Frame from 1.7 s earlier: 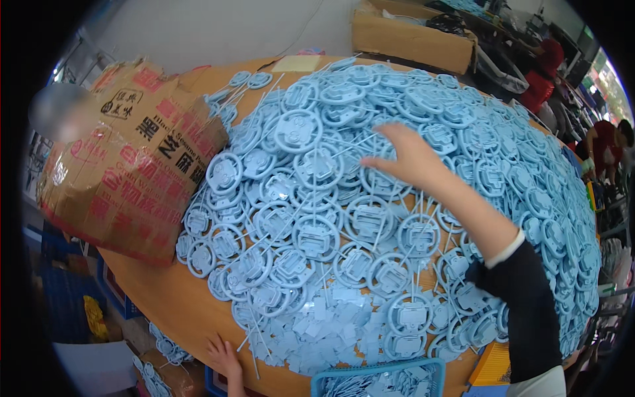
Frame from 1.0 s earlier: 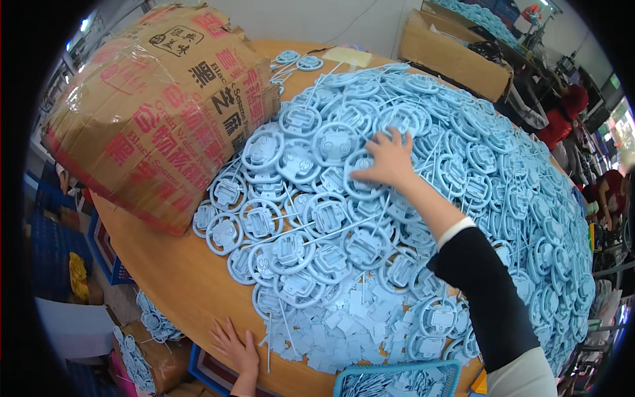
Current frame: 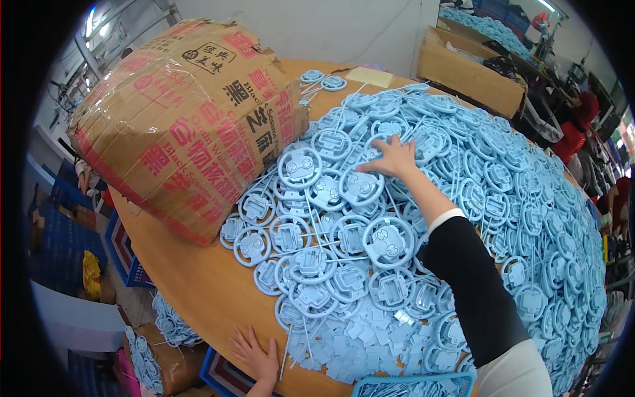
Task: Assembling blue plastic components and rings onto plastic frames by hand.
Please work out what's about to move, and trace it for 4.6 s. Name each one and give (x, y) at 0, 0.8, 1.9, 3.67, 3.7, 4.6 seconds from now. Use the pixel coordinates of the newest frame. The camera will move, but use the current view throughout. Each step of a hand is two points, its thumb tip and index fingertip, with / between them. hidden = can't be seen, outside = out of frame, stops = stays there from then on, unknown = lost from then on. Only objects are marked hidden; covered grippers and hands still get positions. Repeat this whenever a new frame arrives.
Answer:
right hand: (359, 173)/(374, 146) (373, 181)/(393, 147) unknown

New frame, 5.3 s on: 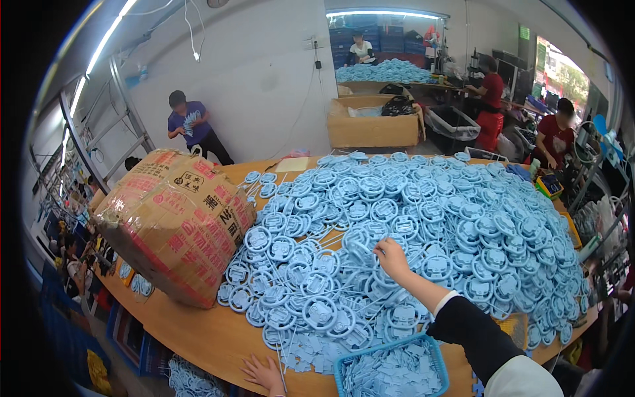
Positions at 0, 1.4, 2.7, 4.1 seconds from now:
blue plastic ring frame with stem: (361, 248) (370, 378) (396, 352) (400, 349)
left hand: (267, 359)/(251, 357) (359, 376)/(361, 366) (409, 372)/(390, 345) (409, 365)/(399, 349)
right hand: (375, 253)/(377, 251) (417, 352)/(412, 346) (416, 347)/(417, 340) (418, 343)/(416, 341)

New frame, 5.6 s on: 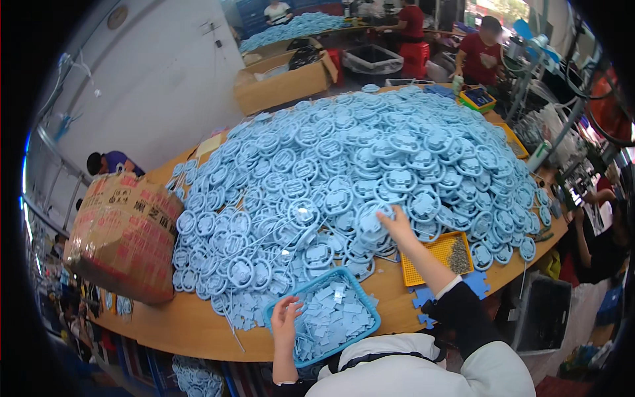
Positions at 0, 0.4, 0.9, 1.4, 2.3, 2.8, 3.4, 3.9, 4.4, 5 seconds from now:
blue plastic ring frame with stem: (375, 221) (369, 186) (377, 185) (486, 233) (468, 146) hidden hidden hidden hidden hidden
blue plastic ring frame with cover: hidden hidden hidden hidden hidden hidden (319, 258) (317, 263) (334, 254) (340, 256)
left hand: (292, 305)/(291, 297) (286, 314)/(285, 308) (286, 310)/(285, 305) (291, 299)/(289, 295) (292, 297)/(291, 294) (289, 304)/(288, 300) (292, 314)/(291, 310) (286, 311)/(286, 308) (288, 301)/(287, 297) (296, 250)/(293, 249)
right hand: (377, 214)/(385, 208) (365, 180)/(378, 169) (382, 181)/(394, 171) (496, 235)/(501, 233) (476, 145)/(481, 144) (471, 157)/(477, 154) (319, 269)/(327, 245) (321, 270)/(324, 250) (336, 261)/(339, 243) (357, 263)/(356, 254)

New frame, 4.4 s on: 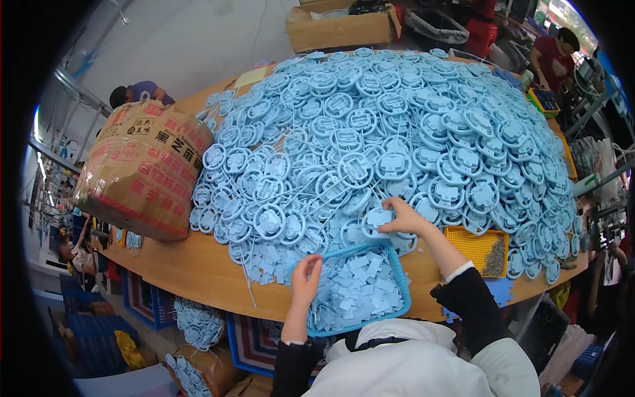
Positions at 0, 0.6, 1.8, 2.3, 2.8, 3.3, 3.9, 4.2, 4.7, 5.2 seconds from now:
blue plastic ring frame with stem: (357, 199) (349, 197) (315, 221) (337, 244) (339, 248) (333, 251) (343, 248) (343, 247) (344, 255) (350, 268)
small blue plastic cover plate: hidden hidden (379, 246) (351, 257) (359, 262) (343, 255) (349, 252) (350, 250) (350, 263) (350, 269)
left hand: (318, 263)/(318, 258) (338, 207)/(334, 204) (307, 227)/(303, 215) (345, 267)/(316, 233) (355, 269)/(329, 241) (349, 271)/(319, 243) (351, 272)/(328, 245) (355, 272)/(333, 245) (341, 272)/(330, 254) (340, 275)/(334, 258)
right hand: (380, 230)/(386, 209) (404, 238)/(405, 228) (386, 246)/(382, 246) (362, 261)/(357, 248) (374, 250)/(377, 242) (367, 275)/(353, 269) (359, 271)/(364, 247) (361, 269)/(364, 245) (355, 277)/(360, 254) (367, 291)/(362, 253)

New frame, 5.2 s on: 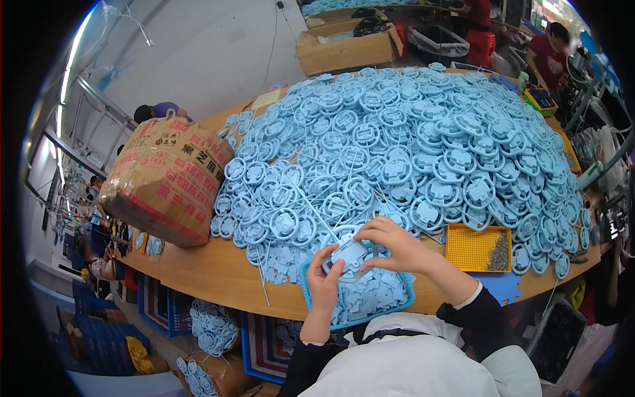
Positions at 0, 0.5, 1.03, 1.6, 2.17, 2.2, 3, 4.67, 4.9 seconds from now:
blue plastic ring frame with stem: (349, 252) (355, 256) (358, 252) (329, 257) (329, 266) (328, 267) (356, 243) (497, 130) (495, 125)
left hand: (342, 261)/(337, 246) (359, 274)/(347, 250) (359, 267)/(349, 246) (330, 270)/(317, 253) (324, 274)/(315, 262) (324, 274)/(316, 262) (348, 253)/(338, 243) (350, 261)/(350, 251) (343, 260)/(343, 252)
right hand: (365, 272)/(359, 237) (376, 264)/(370, 247) (377, 261)/(373, 243) unknown

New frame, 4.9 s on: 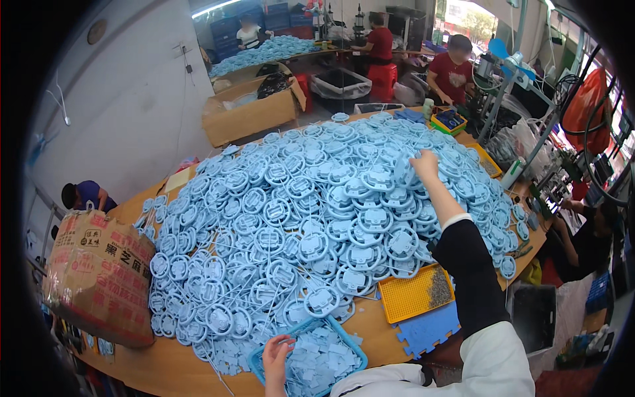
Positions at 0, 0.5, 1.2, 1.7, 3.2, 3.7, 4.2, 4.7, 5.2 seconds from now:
blue plastic ring frame with stem: hidden hidden (297, 313) (297, 313) (294, 318) (291, 325) (286, 321) (291, 322) (306, 307)
small blue plastic cover plate: hidden hidden (399, 276) (416, 285) (296, 320) (291, 329) hidden hidden hidden
left hand: (286, 345)/(283, 336) (276, 344)/(274, 337) (274, 346)/(272, 341) (298, 337)/(295, 331) (303, 333)/(283, 312) (304, 338)/(282, 321) (286, 329)/(272, 317) (291, 328)/(277, 318) (289, 321)/(281, 315)
right hand: (412, 156)/(421, 151) (432, 158)/(439, 156) (397, 270)/(398, 263) (421, 279)/(420, 274) (306, 315)/(301, 306) (302, 328)/(293, 322) (295, 322)/(291, 294) (301, 326)/(296, 295) (310, 312)/(308, 286)

